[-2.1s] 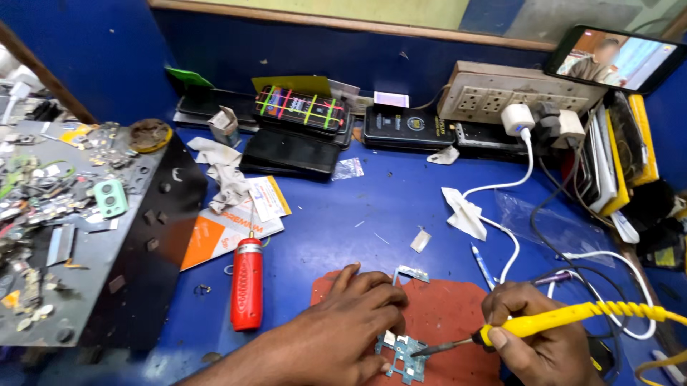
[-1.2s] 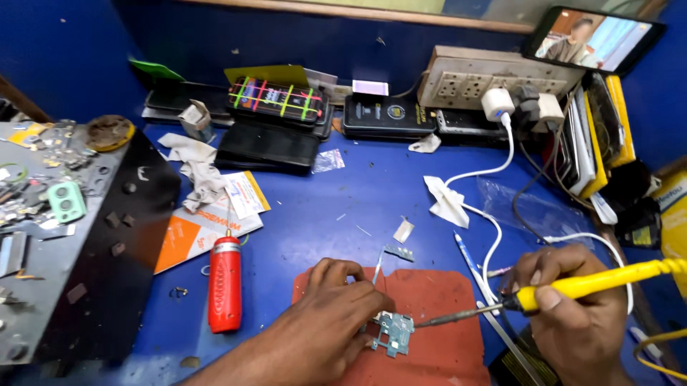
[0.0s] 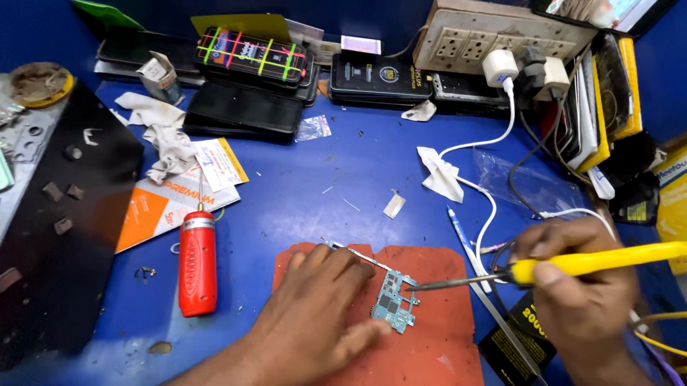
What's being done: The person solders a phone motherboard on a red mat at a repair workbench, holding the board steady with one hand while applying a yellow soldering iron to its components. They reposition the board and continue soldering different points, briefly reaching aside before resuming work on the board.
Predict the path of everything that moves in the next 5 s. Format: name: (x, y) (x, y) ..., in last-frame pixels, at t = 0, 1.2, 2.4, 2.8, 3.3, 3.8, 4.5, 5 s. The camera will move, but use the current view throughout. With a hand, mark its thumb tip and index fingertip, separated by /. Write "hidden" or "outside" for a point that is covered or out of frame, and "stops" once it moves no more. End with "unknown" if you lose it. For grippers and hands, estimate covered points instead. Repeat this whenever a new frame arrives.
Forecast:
blue phone motherboard: (395, 300) (393, 317) (398, 310) (399, 311) (401, 313) (401, 313) (406, 309) (408, 307)
yellow soldering iron: (558, 266) (512, 321) (511, 314) (513, 316) (516, 320) (515, 318) (511, 316) (508, 313)
left hand: (381, 329)/(368, 274) (376, 349)/(380, 303) (385, 340)/(384, 300) (388, 339)/(387, 299) (391, 342)/(387, 300) (390, 343)/(386, 301) (392, 338)/(388, 297) (395, 334)/(390, 297)
right hand: (541, 267)/(548, 260) (486, 318)/(498, 308) (485, 311)/(495, 304) (487, 312)/(497, 305) (490, 316)/(500, 307) (486, 315)/(498, 310) (481, 313)/(491, 306) (481, 310)/(490, 303)

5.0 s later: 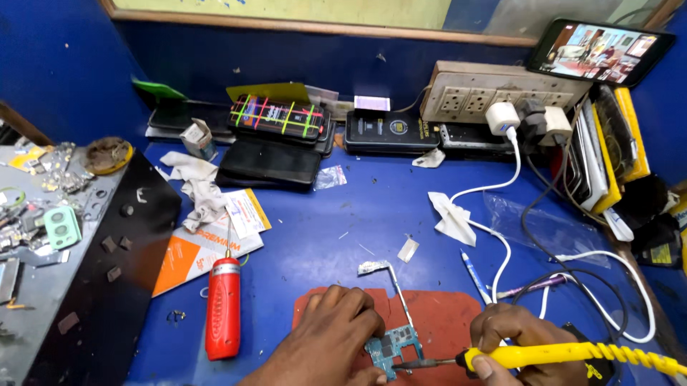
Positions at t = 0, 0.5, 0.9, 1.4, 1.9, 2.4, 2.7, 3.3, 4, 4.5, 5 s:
blue phone motherboard: (391, 347) (390, 348) (385, 345) (381, 351) (383, 357) (385, 360) (394, 359) (406, 355) (409, 349) (411, 348) (414, 337)
yellow soldering iron: (511, 357) (516, 358) (517, 360) (524, 370) (527, 380) (528, 382) (529, 378) (529, 367) (531, 364) (530, 361) (513, 335)
left hand: (374, 382)/(370, 334) (376, 385)/(373, 333) (372, 385)/(371, 334) outside/(371, 336) outside/(371, 341) outside/(374, 344) outside/(376, 346) outside/(389, 338) outside/(394, 336) outside/(392, 337) (356, 310)/(377, 295)
right hand: (478, 352)/(489, 343) (483, 350)/(495, 344) (481, 353)/(497, 349) (492, 362)/(504, 353) (494, 373)/(508, 361) (495, 375)/(507, 363) (495, 372)/(507, 363) (493, 363)/(504, 355) (498, 357)/(510, 346) (496, 358)/(507, 347) (483, 341)/(491, 332)

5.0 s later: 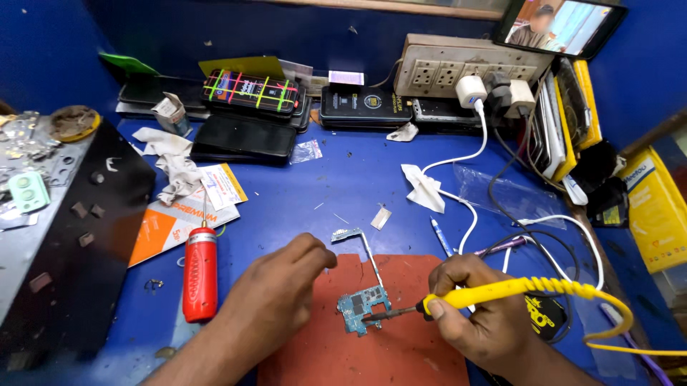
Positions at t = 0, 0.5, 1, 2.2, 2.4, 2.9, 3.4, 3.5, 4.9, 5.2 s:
yellow soldering iron: (462, 298) (444, 288) (458, 258) (456, 264) (456, 267) (454, 274) (453, 275) (454, 274) (458, 287) (460, 289)
colorful folded advertising flyer: hidden hidden outside outside outside outside outside (124, 367) (159, 304) (124, 303)
left hand: (311, 279)/(331, 264) (273, 339)/(260, 343) outside/(128, 383) outside/(27, 367) outside/(36, 366) outside/(41, 362) outside (30, 344)/(49, 371) (149, 223)/(123, 256) (124, 215)/(86, 258)
right hand: (434, 305)/(442, 296) (420, 295)/(428, 284) (435, 260)/(440, 250) (432, 269)/(438, 262) (433, 272)/(439, 265) (430, 280)/(438, 272) (430, 281)/(437, 273) (430, 281)/(436, 273) (433, 291)/(443, 283) (434, 292)/(444, 285)

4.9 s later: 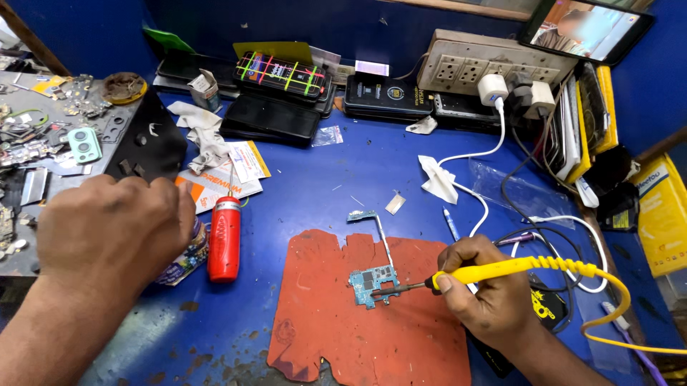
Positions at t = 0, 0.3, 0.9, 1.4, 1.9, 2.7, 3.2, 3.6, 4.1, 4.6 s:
blue phone motherboard: (372, 284) (372, 284) (372, 284) (372, 284) (372, 284) (374, 313) (374, 316) (373, 317) (373, 315) (372, 311)
yellow soldering iron: (467, 276) (469, 277) (473, 275) (484, 264) (480, 277) (500, 333) (502, 336) (499, 335) (493, 328) (489, 323)
colorful folded advertising flyer: (180, 257) (151, 247) stops
left hand: (173, 184)/(148, 214) (152, 174)/(115, 210) (256, 262)/(279, 301) (343, 260)/(408, 268) (411, 251)/(427, 235) (357, 343)/(360, 295) (354, 348)/(358, 299) (348, 348)/(356, 298) (352, 346)/(361, 299) (353, 341)/(360, 294)
right hand: (441, 278)/(452, 271) (443, 278)/(453, 273) (447, 276)/(456, 268) (455, 266)/(464, 257) (452, 279)/(460, 268) (468, 327)/(480, 317) (472, 326)/(485, 319) (467, 327)/(480, 319) (459, 325)/(469, 317) (457, 318)/(469, 311)

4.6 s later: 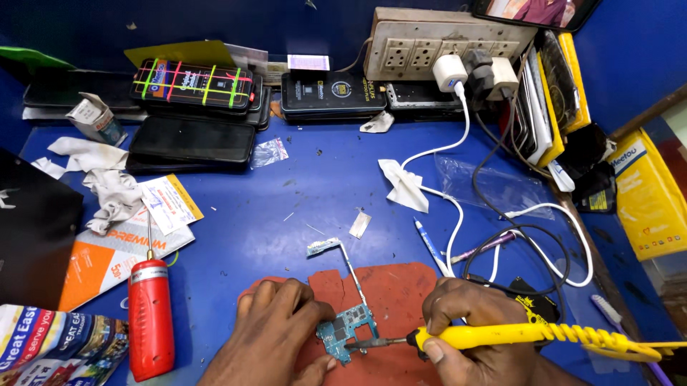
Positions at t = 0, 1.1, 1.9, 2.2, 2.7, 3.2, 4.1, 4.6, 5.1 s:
blue phone motherboard: (345, 329) (343, 323) (343, 323) (343, 320) (344, 317) stops
left hand: (327, 368)/(328, 316) (323, 360)/(325, 308) (323, 359)/(325, 309) (324, 357)/(326, 306) (329, 354)/(330, 301) stops
right hand: (429, 336)/(440, 327) (428, 331)/(439, 321) (435, 331)/(444, 322) (435, 326)/(444, 314) stops

